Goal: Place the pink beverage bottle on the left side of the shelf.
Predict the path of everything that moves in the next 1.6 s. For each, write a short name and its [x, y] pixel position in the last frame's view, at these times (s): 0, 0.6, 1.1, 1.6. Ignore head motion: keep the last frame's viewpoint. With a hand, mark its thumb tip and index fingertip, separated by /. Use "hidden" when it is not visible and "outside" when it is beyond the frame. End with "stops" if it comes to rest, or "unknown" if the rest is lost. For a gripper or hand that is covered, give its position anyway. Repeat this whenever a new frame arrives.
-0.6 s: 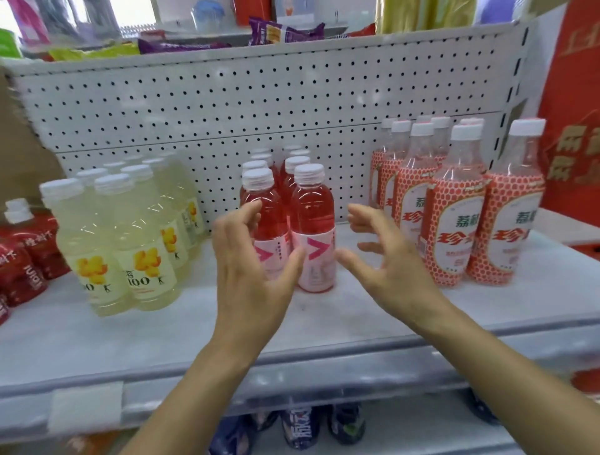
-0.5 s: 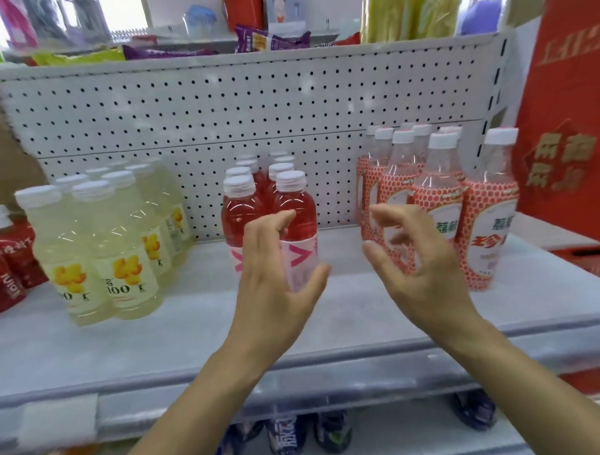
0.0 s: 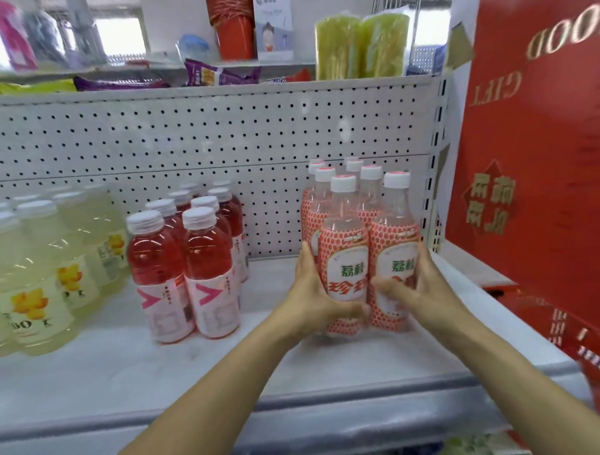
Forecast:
pink lychee soda bottle: [343, 262] [330, 255] stops
pink lychee soda bottle: [394, 258] [376, 252] stops
left hand: [377, 314]/[321, 235] [366, 288]/[326, 246] [303, 172]/[315, 213] [353, 252]/[332, 239]
right hand: [370, 283]/[388, 234] [372, 263]/[385, 231] [386, 171]/[349, 207] [407, 231]/[374, 220]

